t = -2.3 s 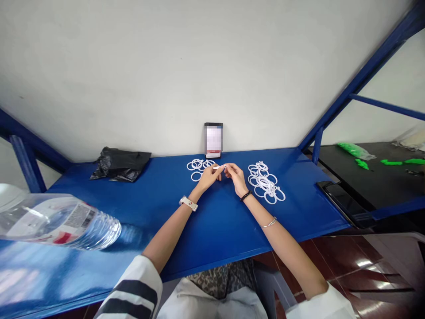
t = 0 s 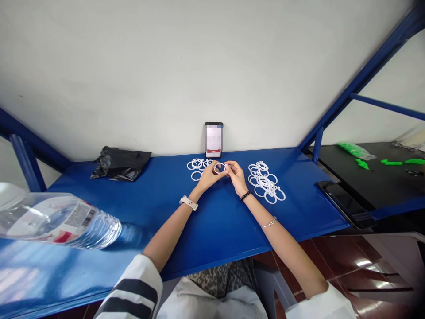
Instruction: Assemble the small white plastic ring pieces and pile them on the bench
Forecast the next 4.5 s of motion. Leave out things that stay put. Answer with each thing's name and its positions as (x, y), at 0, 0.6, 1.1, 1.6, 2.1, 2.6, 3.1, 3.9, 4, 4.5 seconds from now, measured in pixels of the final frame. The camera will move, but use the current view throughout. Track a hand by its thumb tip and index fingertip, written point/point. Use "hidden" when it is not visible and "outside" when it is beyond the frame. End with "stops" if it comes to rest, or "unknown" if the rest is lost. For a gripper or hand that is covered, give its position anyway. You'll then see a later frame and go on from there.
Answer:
left hand: (229, 171)/(222, 169) (225, 166)/(222, 173) (219, 161)/(220, 175) (227, 168)/(222, 173) (226, 168)/(220, 174) (227, 171)/(223, 166) (229, 172)/(225, 169) (226, 167)/(220, 176) (227, 167)/(220, 177) (222, 163)/(219, 177)

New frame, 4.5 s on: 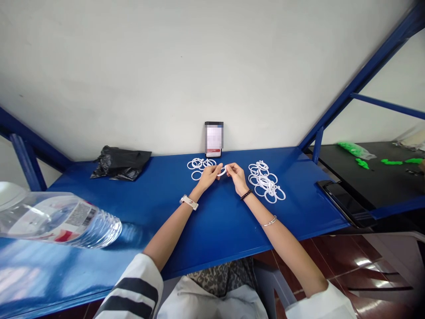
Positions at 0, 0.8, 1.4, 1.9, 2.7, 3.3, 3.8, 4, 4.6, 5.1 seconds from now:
left hand: (223, 163)/(219, 177) (221, 162)/(222, 174) (218, 160)/(220, 175) (217, 159)/(220, 175) (228, 169)/(225, 167) (225, 166)/(224, 170) (223, 163)/(220, 171) (223, 164)/(220, 171) (220, 162)/(221, 169) (218, 159)/(217, 166)

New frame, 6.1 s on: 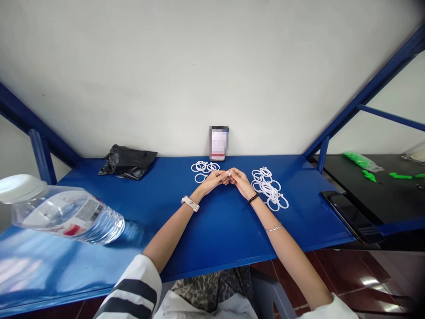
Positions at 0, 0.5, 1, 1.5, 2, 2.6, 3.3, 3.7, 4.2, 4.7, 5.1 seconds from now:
left hand: (230, 172)/(224, 181) (228, 169)/(223, 180) (230, 171)/(222, 180) (226, 169)/(223, 176) (226, 168)/(227, 171) (226, 172)/(224, 173) (225, 171)/(222, 172) (225, 169)/(222, 173) (225, 168)/(223, 175) (227, 169)/(222, 171) (226, 170)/(222, 171)

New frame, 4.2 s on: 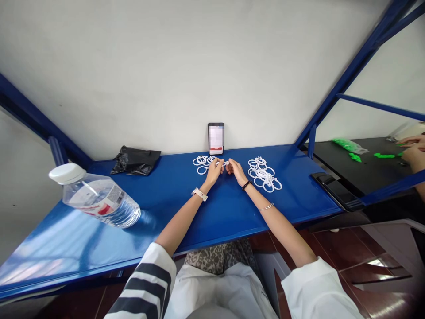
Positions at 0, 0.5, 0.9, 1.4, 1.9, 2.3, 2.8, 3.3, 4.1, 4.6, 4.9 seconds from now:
left hand: (224, 159)/(222, 165) (225, 160)/(221, 162) (225, 160)/(221, 162) (226, 161)/(222, 162) (231, 165)/(229, 163) (231, 164)/(230, 166) (230, 162)/(229, 166) (222, 157)/(227, 171) (226, 158)/(226, 165) (229, 163)/(225, 165) (230, 164)/(225, 167)

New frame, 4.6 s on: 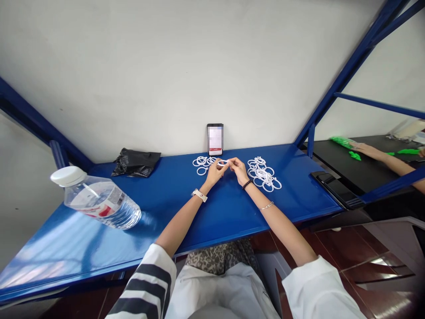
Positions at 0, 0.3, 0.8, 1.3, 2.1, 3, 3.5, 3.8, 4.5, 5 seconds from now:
small white plastic ring: (222, 163) (223, 164) (222, 164) (222, 165) (225, 162) (201, 161) (201, 161) (201, 161) hidden hidden
small white plastic ring: hidden hidden hidden hidden hidden (252, 161) (235, 163) (228, 167) (227, 167) (226, 164)
left hand: (229, 163)/(224, 166) (230, 164)/(224, 167) (225, 162)/(223, 165) (223, 161)/(222, 165) (226, 162)/(226, 164) (209, 162)/(210, 160) (221, 166)/(225, 165) (225, 166)/(227, 164) (221, 169)/(226, 167) (224, 164)/(225, 168)
right hand: (228, 161)/(229, 163) (227, 161)/(229, 164) (227, 161)/(225, 162) (224, 162)/(224, 164) (228, 161)/(227, 159) (247, 165)/(245, 160) (235, 164)/(230, 155) (228, 165)/(227, 155) (232, 165)/(232, 157) (231, 163)/(231, 159)

